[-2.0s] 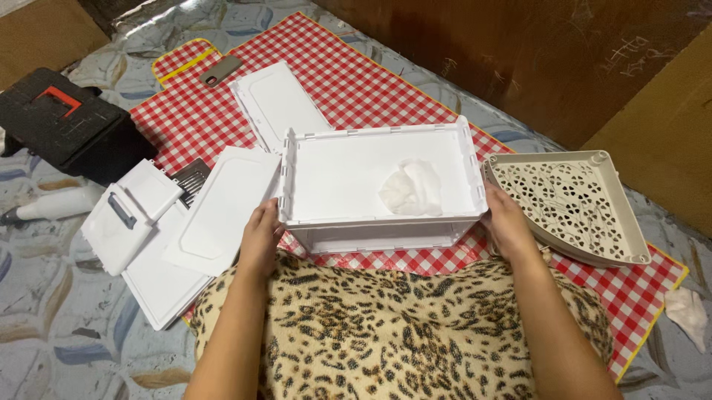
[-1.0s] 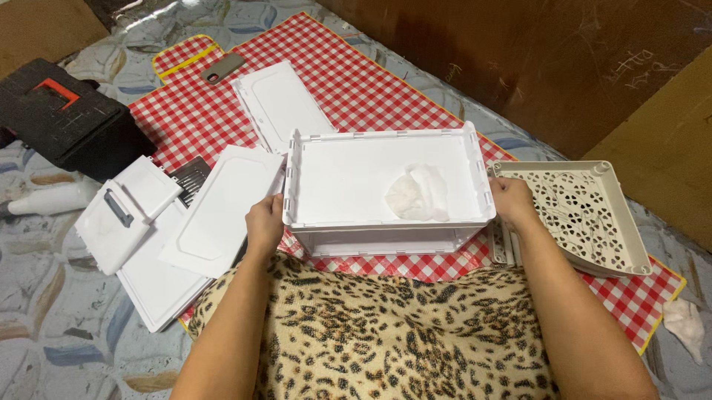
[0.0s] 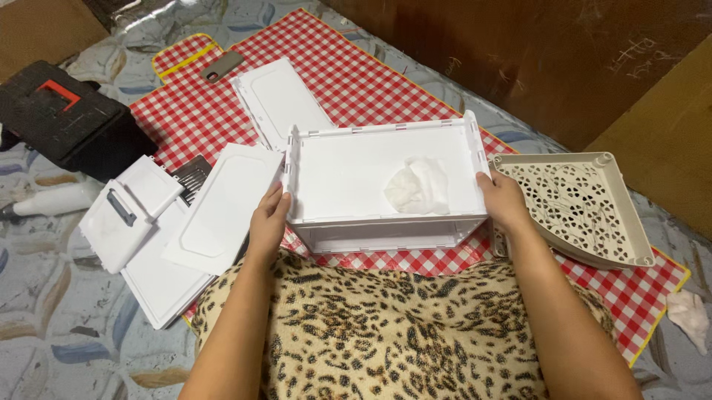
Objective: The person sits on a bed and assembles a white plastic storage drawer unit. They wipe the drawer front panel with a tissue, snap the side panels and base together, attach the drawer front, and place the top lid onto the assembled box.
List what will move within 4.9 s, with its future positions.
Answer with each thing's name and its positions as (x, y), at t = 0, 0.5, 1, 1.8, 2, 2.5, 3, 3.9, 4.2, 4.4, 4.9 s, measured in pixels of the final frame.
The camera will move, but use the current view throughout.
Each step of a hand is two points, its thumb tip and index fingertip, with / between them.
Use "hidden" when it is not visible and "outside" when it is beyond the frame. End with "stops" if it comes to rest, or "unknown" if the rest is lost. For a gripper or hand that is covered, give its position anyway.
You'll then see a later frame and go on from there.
white rimmed tray panel with slots: (385, 172) (384, 172) (384, 157) (401, 166) (387, 229) (394, 272) (359, 171) (392, 154) (386, 161) (388, 163) (388, 167)
left hand: (288, 195)/(284, 188) (291, 200)/(285, 188) (283, 180)/(282, 174) (243, 130)/(263, 128) (287, 150)/(312, 157) (359, 204)/(364, 205) (318, 196)/(302, 182) (276, 196)/(280, 191) (278, 206)/(284, 207) (281, 209)/(285, 208) (282, 210)/(286, 209)
right hand: (480, 174)/(476, 176) (480, 173)/(475, 174) (486, 166)/(482, 169) (531, 138)/(526, 139) (507, 152)/(501, 149) (467, 160)/(466, 143) (529, 148)/(518, 155) (491, 174)/(490, 159) (480, 176)/(480, 163) stops

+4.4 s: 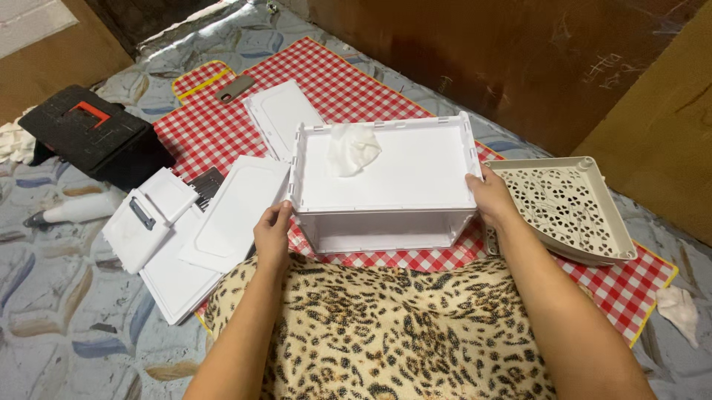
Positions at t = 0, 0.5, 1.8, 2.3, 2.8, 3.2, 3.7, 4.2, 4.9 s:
white rimmed tray panel with slots: (384, 166) (379, 167) (377, 168) (379, 166) (375, 148) (373, 136) (378, 135) (378, 153) (374, 164)
left hand: (287, 205)/(291, 206) (288, 206)/(292, 207) (285, 211)/(288, 217) (289, 206)/(286, 205) (288, 137)/(290, 141) (295, 127)/(298, 136) (295, 127)/(300, 138) (302, 162)/(293, 174) (298, 176)/(292, 179)
right hand: (466, 177)/(467, 164) (465, 179)/(465, 168) (470, 172)/(466, 176) (469, 170)/(468, 172) (473, 127)/(471, 129) (455, 114)/(444, 125) (454, 113)/(442, 129) (456, 159)/(456, 171) (459, 165)/(471, 171)

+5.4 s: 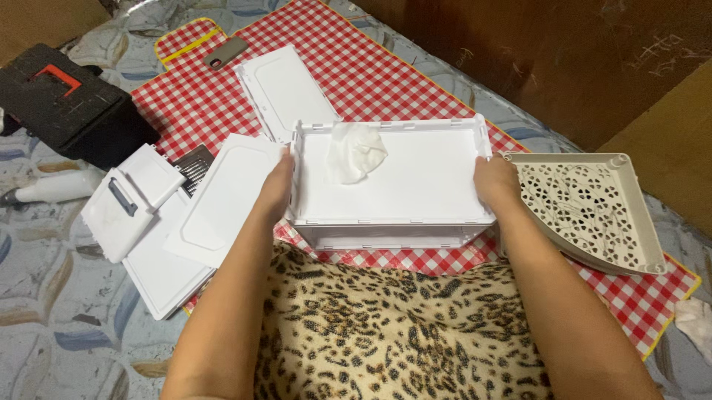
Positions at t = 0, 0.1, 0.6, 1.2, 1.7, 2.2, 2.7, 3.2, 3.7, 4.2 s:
white rimmed tray panel with slots: (390, 172) (390, 171) (372, 167) (370, 163) (387, 176) stops
crumpled white tissue: (357, 152) (357, 152) (357, 152) (357, 152) (357, 152) (355, 159) (484, 180) (483, 215) stops
white panel with embossed outline: (225, 200) (225, 200) (228, 200) (226, 118) (312, 125) (241, 122) (370, 137) (387, 162) stops
left hand: (290, 158)/(291, 166) (276, 176)/(283, 181) (233, 219)/(244, 217) (218, 181)/(235, 175) (274, 184)/(291, 184) (231, 193)/(246, 186) (328, 178)/(339, 180) (345, 193)/(355, 197) stops
right hand: (481, 158)/(493, 159) (481, 156)/(493, 158) (480, 157)/(495, 162) (480, 152)/(494, 159) (473, 151)/(494, 138) (365, 168)/(369, 163) (515, 133)/(496, 159) (479, 173)/(486, 184) (477, 177)/(486, 187) (483, 173)/(487, 184)

